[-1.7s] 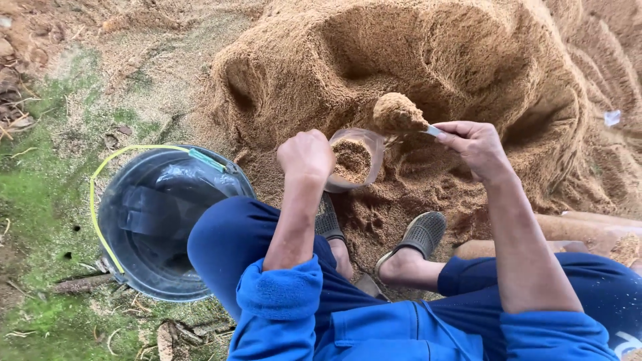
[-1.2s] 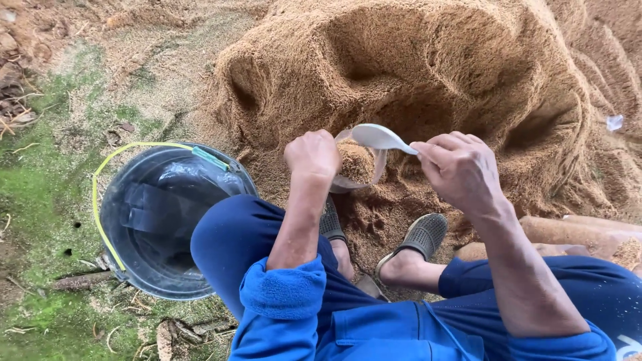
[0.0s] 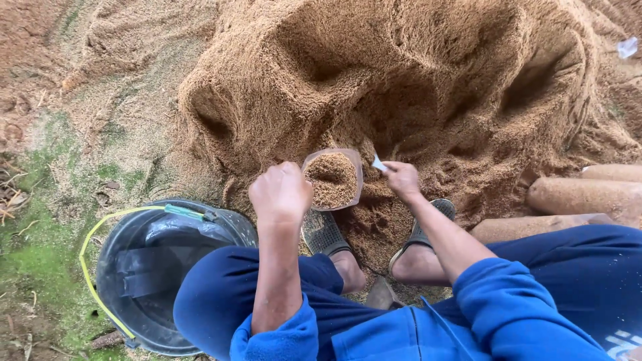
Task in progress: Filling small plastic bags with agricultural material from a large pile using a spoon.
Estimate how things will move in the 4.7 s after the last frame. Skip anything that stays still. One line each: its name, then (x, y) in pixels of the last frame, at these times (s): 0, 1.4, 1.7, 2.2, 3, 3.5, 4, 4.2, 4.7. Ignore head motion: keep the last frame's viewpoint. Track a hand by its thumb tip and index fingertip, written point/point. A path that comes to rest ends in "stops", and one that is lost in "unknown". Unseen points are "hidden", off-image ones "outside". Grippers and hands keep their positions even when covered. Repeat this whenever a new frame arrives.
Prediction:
white plastic spoon: (376, 160) (357, 161) (345, 172) (382, 118) (367, 160) (385, 128) (351, 153) (351, 155) (345, 166)
left hand: (294, 186)/(291, 188) (298, 181)/(297, 182) (297, 180)/(296, 183) (308, 187)/(296, 190) (303, 189)/(296, 192) (300, 184)/(297, 186) stops
right hand: (381, 172)/(379, 165) (397, 171)/(393, 173) (381, 178)/(375, 180) (414, 136)/(410, 128) (372, 167)/(370, 158) (418, 146)/(413, 133) (395, 170)/(387, 165) (399, 176)/(396, 175) (380, 178)/(375, 182)

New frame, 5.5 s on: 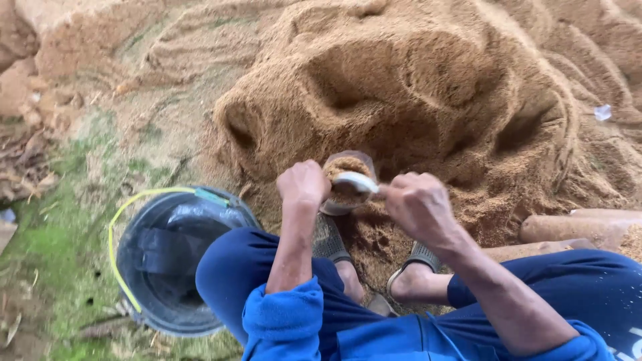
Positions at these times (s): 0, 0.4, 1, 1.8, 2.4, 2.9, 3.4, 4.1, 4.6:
white plastic spoon: (358, 182) (362, 158) (367, 161) (376, 151) (385, 155) (366, 140) (368, 132) (573, 86) outside
clear plastic bag filled with sawdust: (347, 180) (347, 179) (344, 186) (360, 186) (373, 190) (369, 181) (369, 171) (564, 147) (635, 182)
left hand: (318, 176)/(313, 179) (319, 178)/(311, 180) (317, 169)/(315, 173) (327, 170)/(327, 173) (341, 180)/(341, 183) (341, 186)/(336, 184) (344, 170)/(327, 174) (541, 164)/(534, 163) (604, 182)/(606, 185)
right hand: (391, 189)/(388, 190) (395, 179)/(394, 181) (395, 189)/(395, 183) (393, 175)/(395, 184) (406, 174)/(409, 180) (392, 173)/(392, 174) (399, 159)/(391, 163) (595, 128)/(592, 129) outside

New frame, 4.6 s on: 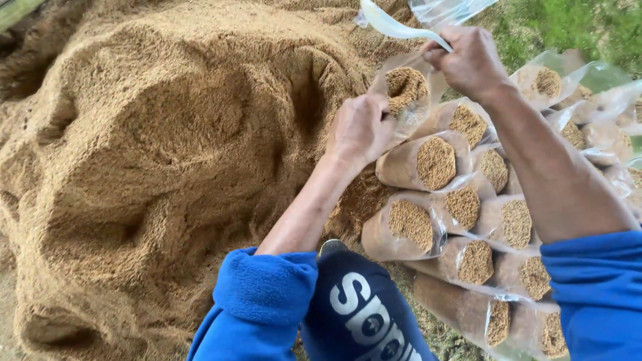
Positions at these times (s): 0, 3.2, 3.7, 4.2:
white plastic spoon: (399, 26) hidden hidden (223, 158)
left hand: (382, 123)/(385, 126) outside outside outside

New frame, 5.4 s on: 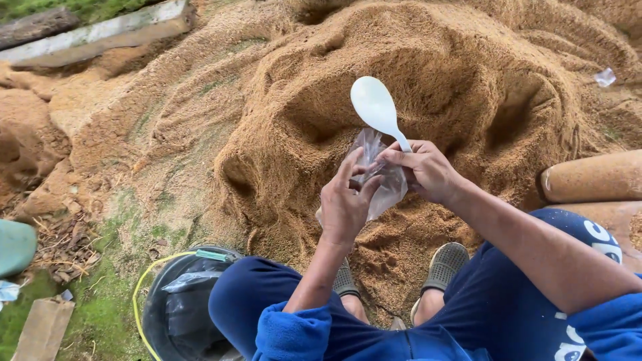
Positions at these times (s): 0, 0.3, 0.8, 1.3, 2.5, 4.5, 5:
white plastic spoon: (378, 110) (377, 119) (368, 133) (365, 144) (374, 138) (362, 131) (358, 144)
empty clear plastic bag: (377, 178) (375, 194) (365, 177) (372, 187) (366, 175) (364, 188) (370, 199)
left hand: (381, 178)/(365, 155) (370, 176)/(373, 173) (371, 158)/(342, 148) (354, 155)/(331, 150) (337, 163)/(335, 160) unknown
right hand: (384, 149)/(382, 158) (382, 156)/(385, 163) (382, 170)/(381, 171) (379, 182)/(380, 180) (386, 172)/(387, 171) (373, 165)/(371, 162) (369, 176)/(369, 178)

